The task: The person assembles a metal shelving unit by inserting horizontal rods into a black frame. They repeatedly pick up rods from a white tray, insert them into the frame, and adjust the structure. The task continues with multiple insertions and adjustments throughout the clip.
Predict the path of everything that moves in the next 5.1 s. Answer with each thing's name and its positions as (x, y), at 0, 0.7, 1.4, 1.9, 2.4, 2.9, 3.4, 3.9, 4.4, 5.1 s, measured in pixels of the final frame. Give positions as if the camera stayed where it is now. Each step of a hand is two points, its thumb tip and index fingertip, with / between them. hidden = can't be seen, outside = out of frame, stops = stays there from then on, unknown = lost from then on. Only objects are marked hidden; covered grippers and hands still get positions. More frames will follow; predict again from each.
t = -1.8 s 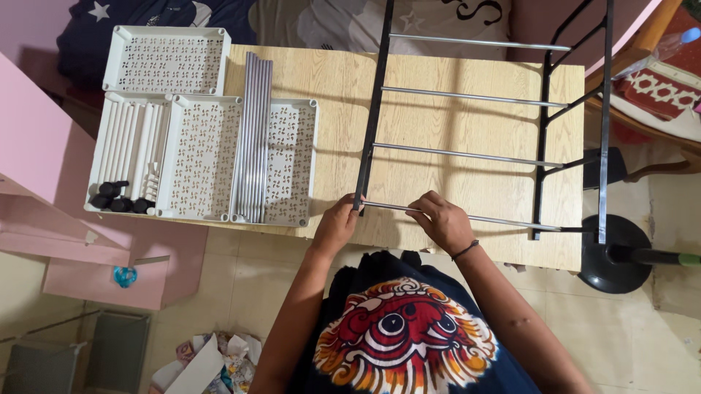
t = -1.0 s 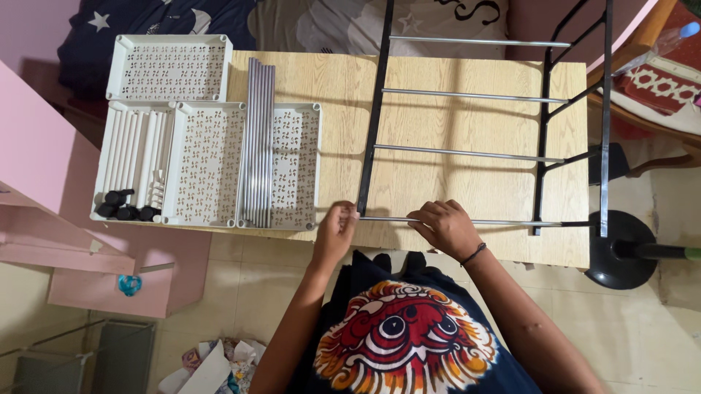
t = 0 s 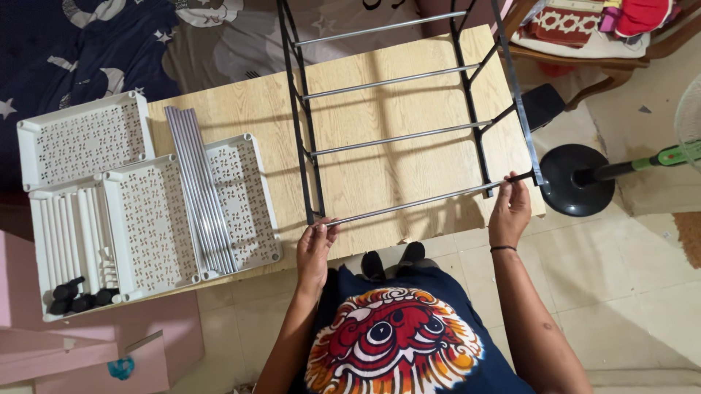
silver metal rod: (416, 204) (414, 222) (323, 198) (208, 166) (208, 180) (211, 186) (216, 186) hidden hidden hidden
silver metal rod: (400, 138) (400, 138) (400, 138) (400, 138) (400, 138) (400, 138) (400, 138) (400, 138) (400, 138) (417, 159)
black rack side frame: (300, 109) (300, 109) (300, 109) (300, 109) (300, 109) (300, 109) (300, 109) (300, 109) (300, 109) (296, 133)
left hand: (323, 227)/(329, 220) (308, 230)/(317, 233) (271, 300)/(271, 295) (223, 272)/(216, 270) (252, 249)/(225, 255) (260, 248)/(230, 255) (260, 245)/(233, 251) (257, 241)/(234, 239) (281, 208)/(285, 198) (305, 181)/(309, 174)
right hand: (504, 184)/(513, 173) (506, 205)/(525, 186) (369, 116)/(381, 86) (199, 96)/(201, 66) (198, 124)/(198, 105) (202, 130)/(205, 116) (204, 138)/(206, 122) (173, 142)/(166, 135) (324, 130)/(325, 123) (343, 173)/(348, 171)

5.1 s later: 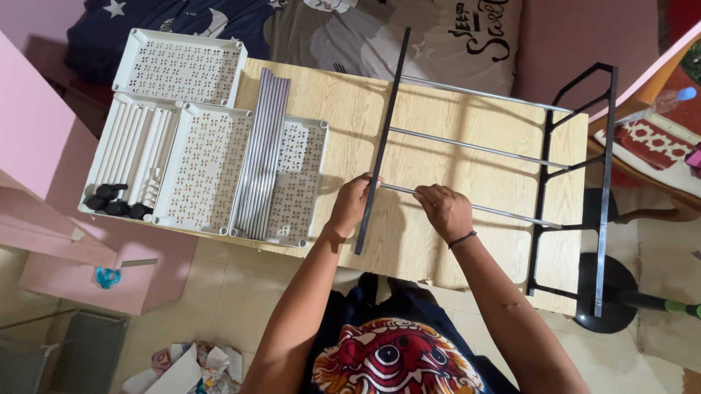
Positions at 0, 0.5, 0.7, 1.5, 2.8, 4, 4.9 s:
silver metal rod: (471, 206) (467, 208) (468, 210) (467, 210) (463, 211) (460, 213) (456, 212)
black rack side frame: (384, 137) (383, 139) (383, 140) (381, 141) (379, 144) (375, 146) (373, 146)
left hand: (375, 185)/(381, 179) (376, 183)/(378, 181) (376, 184)/(378, 183) (374, 185)/(377, 183) (374, 189)/(377, 188) (371, 191)/(374, 191) (362, 192)/(367, 185)

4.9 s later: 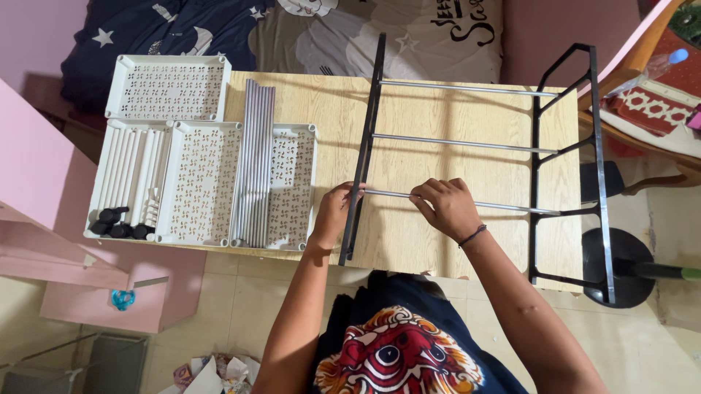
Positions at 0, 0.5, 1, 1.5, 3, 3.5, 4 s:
left hand: (359, 194)/(363, 186) (370, 200)/(361, 189) (371, 198)/(372, 195) (365, 194)/(369, 190) (370, 195)/(370, 194) (368, 188)/(371, 193) (375, 192)/(374, 194)
right hand: (414, 199)/(417, 197) (413, 201)/(414, 198) (428, 201)/(430, 188) (533, 217)/(556, 212) (558, 201)/(552, 205) (558, 199)/(551, 210) (556, 199)/(550, 212)

